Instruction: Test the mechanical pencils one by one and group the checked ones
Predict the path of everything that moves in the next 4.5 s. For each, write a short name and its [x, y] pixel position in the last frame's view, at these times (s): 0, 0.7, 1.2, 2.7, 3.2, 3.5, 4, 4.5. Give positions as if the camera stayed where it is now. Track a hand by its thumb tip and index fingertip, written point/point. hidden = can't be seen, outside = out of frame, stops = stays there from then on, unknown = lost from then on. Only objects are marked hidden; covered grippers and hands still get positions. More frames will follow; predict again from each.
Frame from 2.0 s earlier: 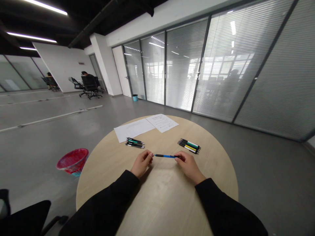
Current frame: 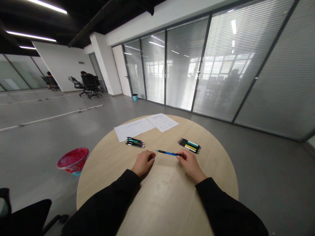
thin pen refill: hidden [156, 154] [156, 151] [158, 151] [159, 152] [161, 153] [162, 157] [167, 160]
left hand: [154, 159]/[156, 157] [154, 154]/[154, 156] [151, 150]/[150, 154] [151, 150]/[150, 154] [153, 151]/[151, 156] [154, 152]/[153, 157] [157, 155]/[155, 159] [155, 158]/[155, 159]
right hand: [178, 157]/[176, 157] [177, 158]/[176, 158] [180, 155]/[178, 154] [176, 161]/[173, 160] [174, 162]/[171, 161] [174, 159]/[172, 155] [172, 160]/[170, 162] [178, 159]/[177, 162]

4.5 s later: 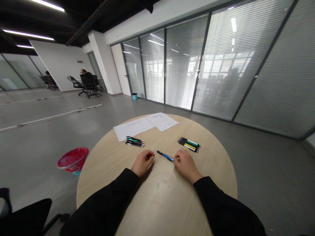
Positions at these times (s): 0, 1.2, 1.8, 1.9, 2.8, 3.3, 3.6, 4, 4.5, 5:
blue pen barrel with black grip: [166, 156] [166, 156] [166, 156] [166, 156] [166, 155] [172, 148] [172, 147] [174, 146] [176, 145] [171, 147]
thin pen refill: [167, 159] [163, 161] [163, 161] [163, 161] [163, 161] [164, 161] [165, 160] [166, 158] [161, 148] [151, 144]
left hand: [154, 157]/[155, 158] [155, 163]/[155, 165] [148, 159]/[148, 162] [149, 160]/[148, 162] [155, 158]/[156, 159] [159, 157]/[159, 161] [159, 157]/[160, 160] [160, 156]/[161, 159] [153, 152]/[156, 155] [144, 144]/[144, 144]
right hand: [177, 158]/[176, 161] [174, 160]/[174, 162] [181, 161]/[177, 160] [180, 161]/[177, 160] [177, 160]/[176, 161] [180, 154]/[179, 154] [180, 153]/[179, 153] [181, 152]/[180, 152] [181, 151]/[181, 151] [180, 152]/[178, 150]

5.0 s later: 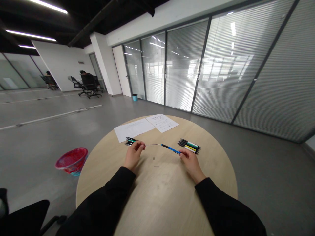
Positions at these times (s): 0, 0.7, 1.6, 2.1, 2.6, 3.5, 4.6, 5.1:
blue pen barrel with black grip: [171, 149] [171, 149] [165, 157] [165, 157] [165, 157] [167, 155] stops
thin pen refill: [152, 145] [152, 146] [153, 153] [153, 152] hidden hidden hidden hidden
left hand: [144, 145]/[144, 145] [145, 146]/[144, 146] [154, 152]/[153, 154] [155, 154]/[153, 149] [155, 152]/[152, 154] [154, 154]/[153, 155] [157, 164]/[156, 169] [151, 153]/[151, 156]
right hand: [180, 154]/[178, 152] [180, 154]/[178, 152] [176, 161]/[172, 159] [174, 162]/[171, 163] [174, 162]/[171, 163] [174, 162]/[171, 162] [175, 161]/[172, 161] [176, 159]/[172, 159]

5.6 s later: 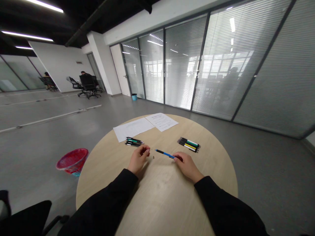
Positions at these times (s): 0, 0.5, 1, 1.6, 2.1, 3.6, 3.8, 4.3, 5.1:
small silver pen tip cone: [154, 157] [154, 157] [154, 157] [154, 157] hidden hidden [150, 153] stops
left hand: [150, 151]/[149, 150] [151, 151]/[150, 151] [153, 153]/[153, 154] [154, 153]/[152, 154] [155, 155]/[153, 155] [154, 156]/[152, 159] [151, 153]/[149, 156] [152, 151]/[151, 153] [154, 152]/[152, 155]

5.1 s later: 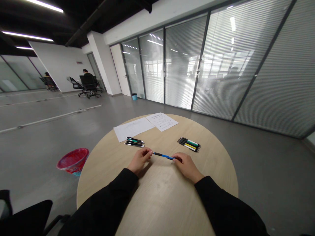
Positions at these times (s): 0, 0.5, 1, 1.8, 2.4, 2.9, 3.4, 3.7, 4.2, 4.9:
left hand: [154, 152]/[152, 155] [154, 153]/[151, 156] [155, 155]/[153, 156] [153, 150]/[151, 158] [154, 154]/[154, 154] [155, 153]/[152, 160] [154, 151]/[152, 161] [154, 154]/[153, 158] [154, 152]/[152, 161] [154, 152]/[152, 162]

